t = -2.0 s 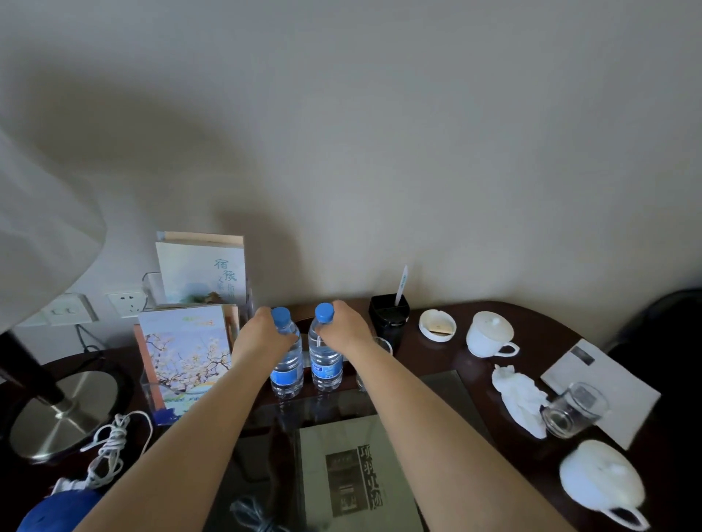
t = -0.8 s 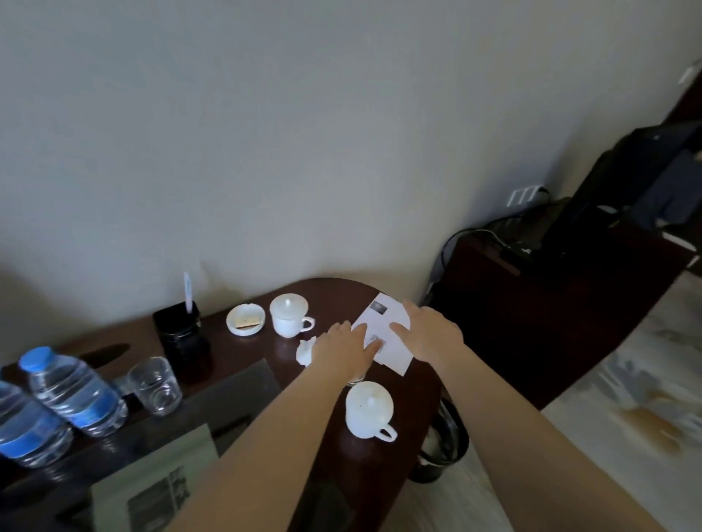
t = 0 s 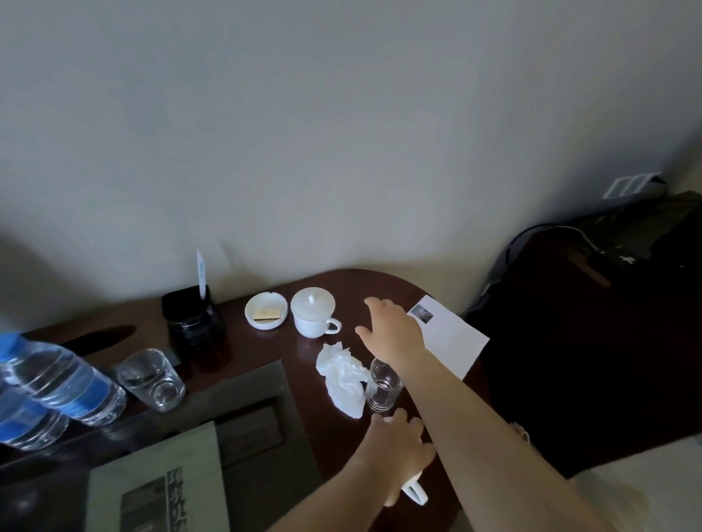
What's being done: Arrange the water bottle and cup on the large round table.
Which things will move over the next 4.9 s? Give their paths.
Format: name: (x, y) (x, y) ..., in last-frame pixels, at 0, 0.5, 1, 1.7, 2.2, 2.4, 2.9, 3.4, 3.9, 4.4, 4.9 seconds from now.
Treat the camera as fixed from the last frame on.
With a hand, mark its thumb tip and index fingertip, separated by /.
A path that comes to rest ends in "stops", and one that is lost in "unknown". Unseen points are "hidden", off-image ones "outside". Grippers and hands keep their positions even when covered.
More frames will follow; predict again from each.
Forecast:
white lidded teacup: (408, 478) (279, 390) (213, 356) (218, 360) (220, 365) (223, 366) (211, 373) (202, 362) stops
white lidded teacup: (314, 312) (308, 312) (312, 315) (264, 341) (264, 350) (264, 350) (258, 348) (263, 343) stops
left hand: (381, 470)/(409, 440) (271, 404)/(284, 363) (215, 360)/(213, 329) (213, 364)/(213, 331) (211, 372)/(212, 338) (212, 374)/(213, 338) (234, 349)/(211, 323) (184, 226)/(178, 218) (116, 284)/(113, 262) (52, 507)/(52, 436) (283, 418)/(266, 389)
right hand: (358, 323)/(369, 298) (298, 328)/(305, 276) (307, 328)/(301, 288) (262, 351)/(249, 316) (261, 360)/(248, 318) (261, 361)/(247, 315) (241, 370)/(235, 301) (231, 245)/(251, 218) (257, 277)/(280, 243) (178, 487)/(210, 407) (293, 433)/(310, 387)

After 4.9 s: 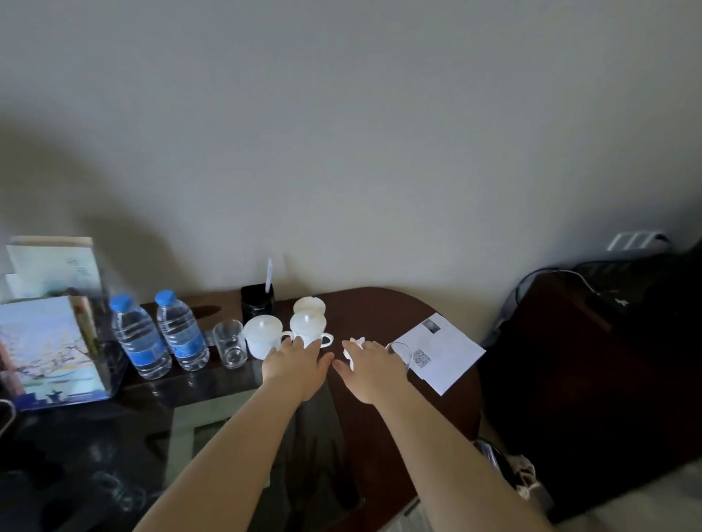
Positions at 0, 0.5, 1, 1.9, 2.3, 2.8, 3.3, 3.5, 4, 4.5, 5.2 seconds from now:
crumpled white tissue: (353, 347) (370, 360) (351, 390) (531, 429) (509, 439) (539, 411) hidden hidden hidden hidden hidden
clear drinking glass: (399, 356) (399, 356) (399, 356) (399, 356) (399, 356) (399, 356) (403, 362) (401, 361) (367, 352) (343, 305) (340, 315)
left hand: (328, 354)/(317, 342) (369, 366)/(365, 338) (349, 370)/(349, 372) (511, 382)/(513, 367) (517, 393)/(519, 387) (512, 354)/(505, 347) (416, 378)/(400, 337) (403, 370)/(395, 343) (376, 353)/(360, 322) (308, 363)/(299, 345) (302, 357)/(296, 342)
right hand: (335, 359)/(345, 341) (369, 393)/(367, 382) (361, 389)/(356, 362) (531, 437)/(526, 438) (505, 445)/(510, 446) (530, 380)/(531, 366) (419, 392)/(421, 350) (416, 395)/(418, 354) (363, 370)/(360, 346) (337, 315)/(345, 299) (333, 326)/(343, 310)

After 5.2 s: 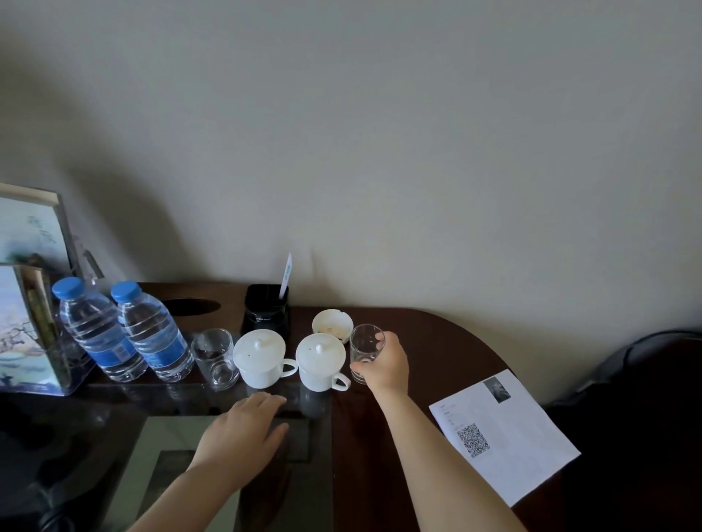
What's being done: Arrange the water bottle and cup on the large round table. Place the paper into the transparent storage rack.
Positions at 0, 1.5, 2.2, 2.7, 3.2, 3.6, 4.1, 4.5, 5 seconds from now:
white printed paper: (505, 433) (505, 433) (523, 432) (305, 329) outside outside outside outside outside
left hand: (291, 415)/(291, 386) (526, 436)/(497, 396) (514, 426)/(500, 423) (317, 271)/(273, 289) outside outside outside outside outside
right hand: (352, 366)/(371, 343) (546, 429)/(557, 396) (584, 445)/(563, 387) (345, 303)/(337, 297) outside outside outside/(9, 283) (14, 286)/(17, 279) (21, 299)/(21, 303)

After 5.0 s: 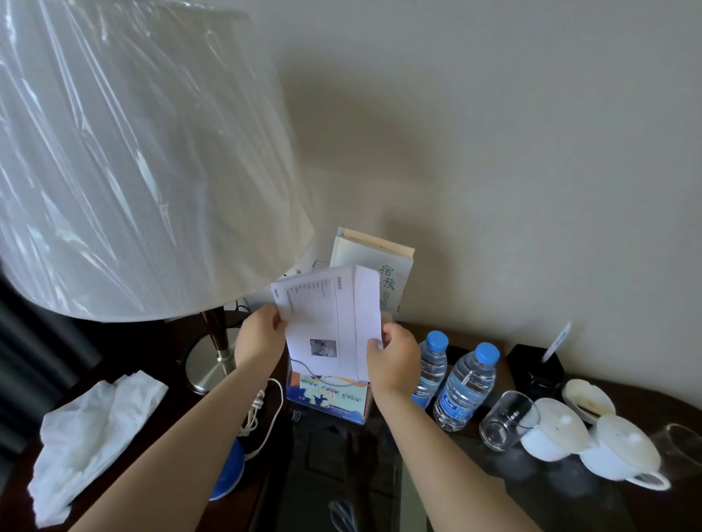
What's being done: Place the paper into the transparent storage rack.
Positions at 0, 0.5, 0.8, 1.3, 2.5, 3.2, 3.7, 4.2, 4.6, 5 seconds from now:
white printed paper: (329, 322) (328, 335) (328, 336) (325, 333) (339, 328) (336, 340) (337, 334) (362, 288) (400, 222) (348, 259)
left hand: (279, 320)/(279, 324) (280, 315)/(277, 324) (284, 319)/(284, 326) (286, 323)/(284, 327) (305, 353)/(293, 352) (299, 344)/(283, 348) (298, 337)/(291, 334) (314, 294)/(308, 292) (364, 320)/(348, 299) (353, 324)/(337, 311)
right hand: (377, 339)/(376, 343) (378, 342)/(377, 341) (377, 348)/(380, 347) (356, 330)/(369, 334) (367, 354)/(376, 362) (371, 356)/(374, 359) (368, 351)/(378, 337) (405, 297)/(414, 312) (440, 239)/(441, 242) (388, 259)/(390, 258)

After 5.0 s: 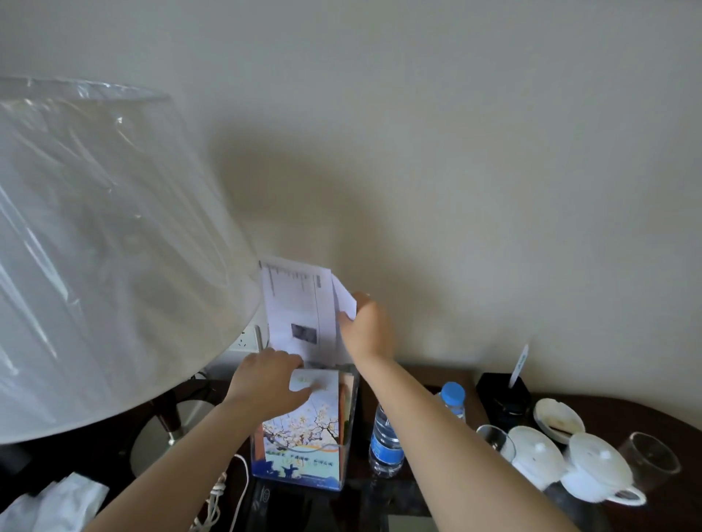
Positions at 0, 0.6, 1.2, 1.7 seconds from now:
white printed paper: (304, 312) (302, 321) (308, 326) (312, 314)
left hand: (315, 381)/(297, 368) (305, 384)/(298, 373) (313, 377)/(296, 376) (310, 336)/(304, 319)
right hand: (344, 308)/(346, 306) (338, 319)/(343, 329) (355, 342)/(361, 350) (356, 321)/(360, 317)

